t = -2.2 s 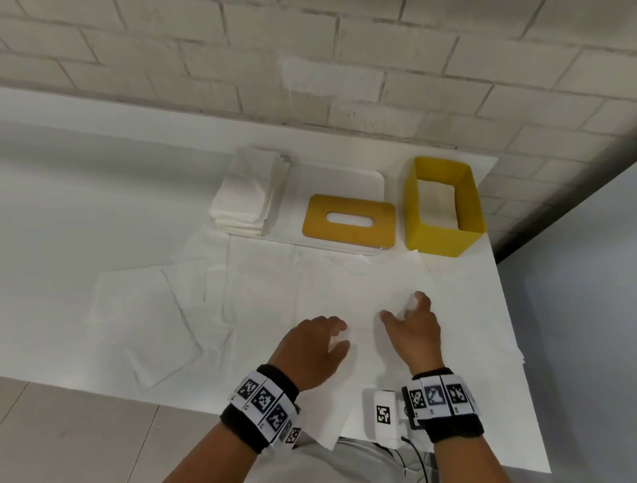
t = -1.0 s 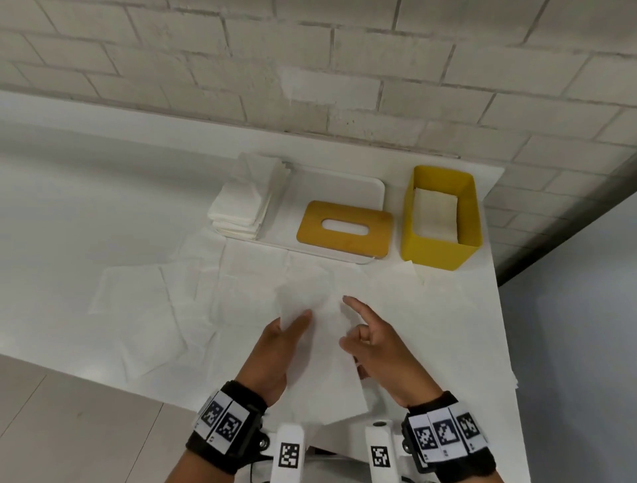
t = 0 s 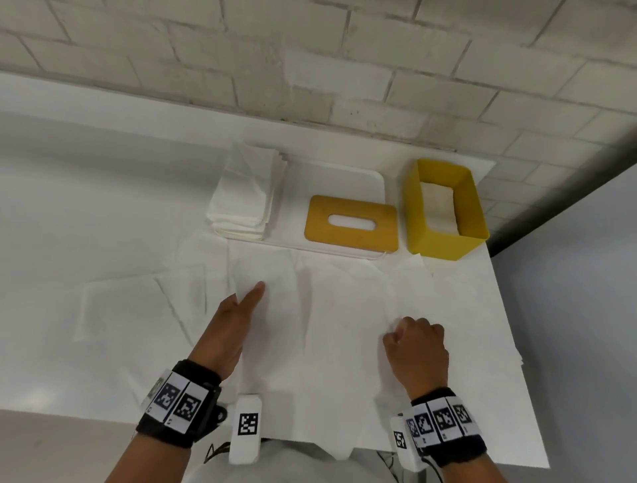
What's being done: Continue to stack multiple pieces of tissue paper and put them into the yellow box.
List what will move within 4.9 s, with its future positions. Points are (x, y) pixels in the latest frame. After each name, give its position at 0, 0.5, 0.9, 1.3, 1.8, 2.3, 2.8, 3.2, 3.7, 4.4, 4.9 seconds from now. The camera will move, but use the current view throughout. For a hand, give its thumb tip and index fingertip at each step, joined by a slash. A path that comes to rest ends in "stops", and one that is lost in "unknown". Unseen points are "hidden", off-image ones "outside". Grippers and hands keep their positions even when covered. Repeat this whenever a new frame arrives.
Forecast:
white tissue, first stack: (269, 319) (276, 321) (301, 323) (330, 317) (338, 318) (369, 291) (390, 295) (398, 289) (390, 288) (342, 292) (343, 297)
white tissue sheet: (398, 324) (398, 324) (425, 320) (431, 326) (389, 330) (394, 294) (417, 296) hidden hidden hidden hidden
white tissue sheet: hidden hidden hidden hidden hidden hidden hidden hidden hidden (451, 320) (463, 305)
left hand: (262, 283)/(269, 287) (275, 297)/(286, 301) (305, 303)/(315, 307) (330, 291)/(333, 298) (338, 286)/(346, 292) (370, 262)/(389, 271) (384, 267)/(394, 263) (381, 246)/(409, 256) (384, 268)/(393, 259) (338, 269)/(347, 265) (341, 273)/(350, 271)
right hand: (393, 333)/(398, 339) (410, 322)/(428, 305) (431, 319)/(429, 304) (441, 315)/(427, 307) (393, 316)/(397, 317) (400, 277)/(392, 270) (440, 265)/(444, 269) (439, 259)/(437, 261) (432, 266)/(436, 256) (447, 319)/(472, 301) (464, 297)/(468, 281)

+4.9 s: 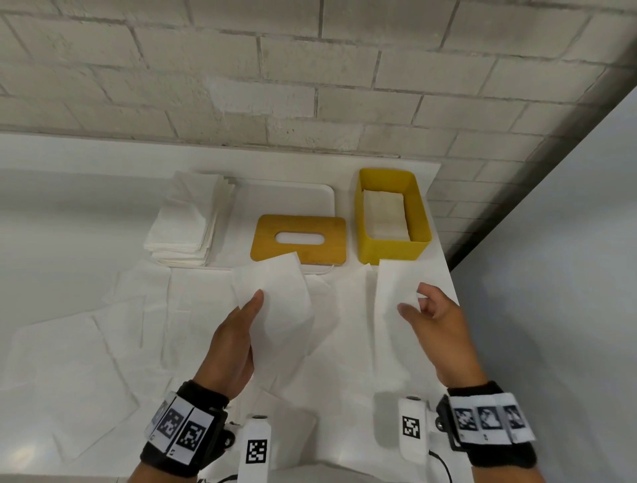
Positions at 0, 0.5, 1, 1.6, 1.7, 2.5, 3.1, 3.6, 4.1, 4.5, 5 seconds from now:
white tissue, first stack: (278, 317) (317, 324) (316, 333) (286, 315) (286, 314) (316, 313) (317, 331) (302, 303) (322, 323) (325, 321) (304, 322)
white tissue sheet: (400, 314) (326, 334) hidden hidden hidden hidden hidden hidden hidden hidden hidden
white tissue sheet: hidden hidden (426, 329) (413, 319) (410, 317) (324, 313) hidden hidden hidden hidden hidden
left hand: (260, 293)/(277, 289) (285, 283)/(315, 281) (292, 293)/(311, 285) (268, 291)/(286, 285) (269, 292)/(286, 286) (275, 276)/(310, 281) (295, 293)/(313, 293) (275, 280)/(292, 270) (289, 324)/(290, 312) (289, 321)/(292, 307) (294, 324)/(297, 311)
right hand: (400, 304)/(403, 287) (340, 307)/(337, 278) (345, 312)/(347, 287) (415, 325)/(432, 326) (414, 318)/(420, 316) (322, 314)/(323, 275) (313, 322)/(320, 274) (326, 328)/(326, 316) (353, 326)/(351, 321) (358, 326)/(357, 321) (319, 324)/(316, 312)

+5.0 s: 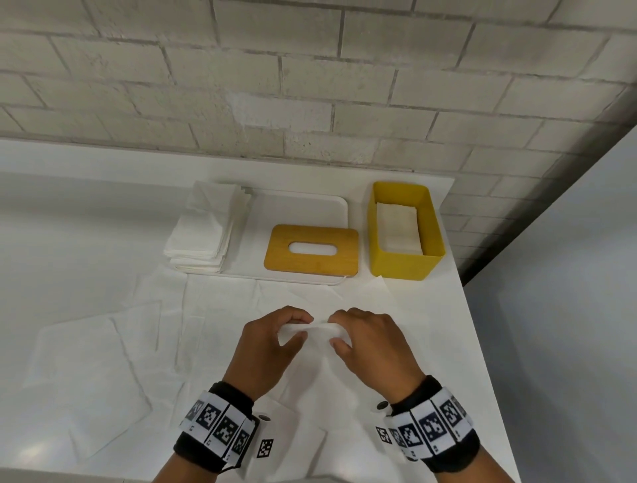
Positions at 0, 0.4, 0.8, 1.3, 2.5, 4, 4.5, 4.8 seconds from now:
white tissue, first stack: (316, 333) (319, 299) (331, 286) (336, 281) (329, 305) (411, 234) (412, 213) (405, 215)
left hand: (306, 334)/(310, 321) (309, 308)/(310, 284) (324, 302)/(328, 296) (319, 299)/(330, 300) (319, 311)/(318, 292) (242, 321)/(249, 309) (215, 358)/(223, 347) (221, 360)/(228, 349)
right hand: (331, 335)/(328, 322) (341, 297)/(332, 282) (350, 296)/(343, 274) (343, 297)/(336, 287) (341, 307)/(340, 290) (418, 261)/(421, 245) (412, 229)/(418, 220) (409, 225)/(410, 219)

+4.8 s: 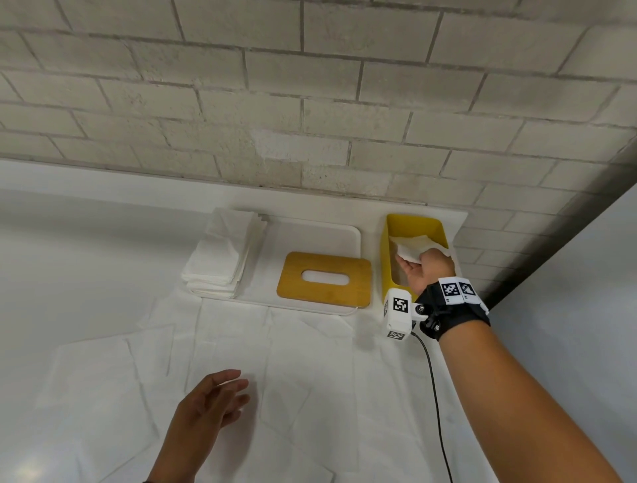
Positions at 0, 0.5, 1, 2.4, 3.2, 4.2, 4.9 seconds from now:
white tissue, first stack: (418, 249) (411, 251) (410, 262) stops
white tissue, second stack: (386, 376) (386, 376) (386, 376) (387, 385) (308, 401) (257, 387) (239, 404)
left hand: (230, 389)/(238, 378) (231, 390)/(239, 379) (263, 405)/(271, 394) (336, 416)/(310, 339) (284, 353)/(310, 348) (245, 357)/(261, 357) (219, 376)/(235, 370)
right hand: (422, 259)/(423, 252) (421, 252)/(419, 250) (387, 386)/(400, 358) (395, 383)/(382, 371) (324, 345)/(314, 326) (336, 378)/(351, 358) (345, 352)/(358, 327)

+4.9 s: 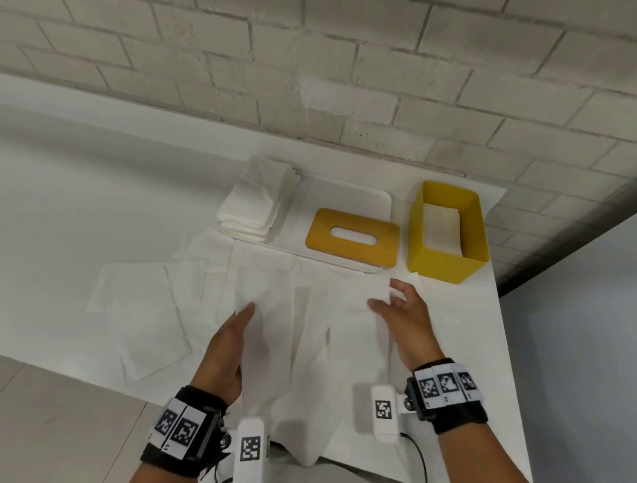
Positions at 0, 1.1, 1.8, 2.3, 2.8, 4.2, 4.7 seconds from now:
white tissue, second stack: (267, 334) (319, 306) (259, 307) (228, 326) (249, 322) (313, 329) (319, 336)
white tissue sheet: (358, 334) (326, 309) hidden hidden hidden hidden hidden
white tissue sheet: (314, 334) (314, 334) (314, 334) (309, 327) (358, 270) (327, 325) hidden
left hand: (254, 304)/(267, 303) (291, 279)/(324, 276) (239, 283)/(257, 281) (204, 306)/(226, 302) (217, 299)/(235, 294) (295, 309)/(325, 310) (305, 304)/(330, 305)
right hand: (369, 302)/(384, 283) (339, 278)/(350, 258) (345, 318)/(361, 296) (332, 306)/(340, 303) (379, 262)/(386, 238) (334, 300)/(335, 309) (346, 305)/(346, 307)

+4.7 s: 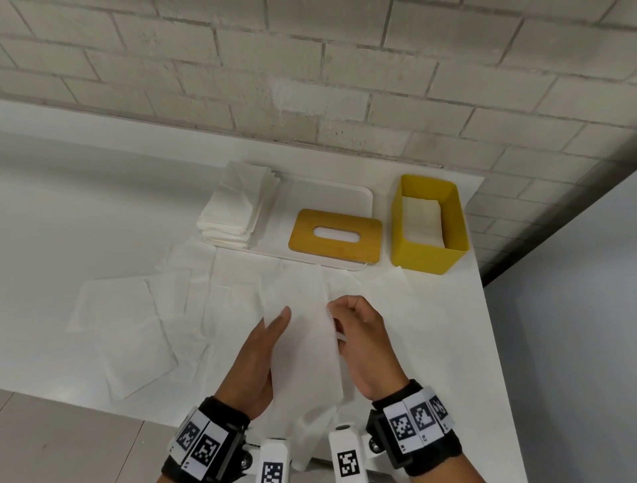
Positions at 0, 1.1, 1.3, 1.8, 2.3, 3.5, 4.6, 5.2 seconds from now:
white tissue, second stack: (303, 339) (274, 332) (284, 316) (331, 289) (336, 294) (336, 309) (337, 261) (348, 262)
white tissue sheet: (400, 314) (437, 297) (433, 265) (338, 283) hidden hidden hidden hidden
left hand: (286, 307)/(312, 306) (261, 302)/(275, 296) (269, 291)/(282, 284) (301, 258)/(326, 257) (319, 277)/(334, 270) (296, 308)/(300, 297) (321, 268)/(327, 247) (331, 278)/(337, 263)
right hand: (328, 305)/(328, 307) (452, 274)/(448, 262) (447, 255)/(445, 237) (354, 251)/(355, 241) (350, 264)/(364, 238) (373, 306)/(368, 302) (351, 263)/(344, 249) (366, 268)/(359, 254)

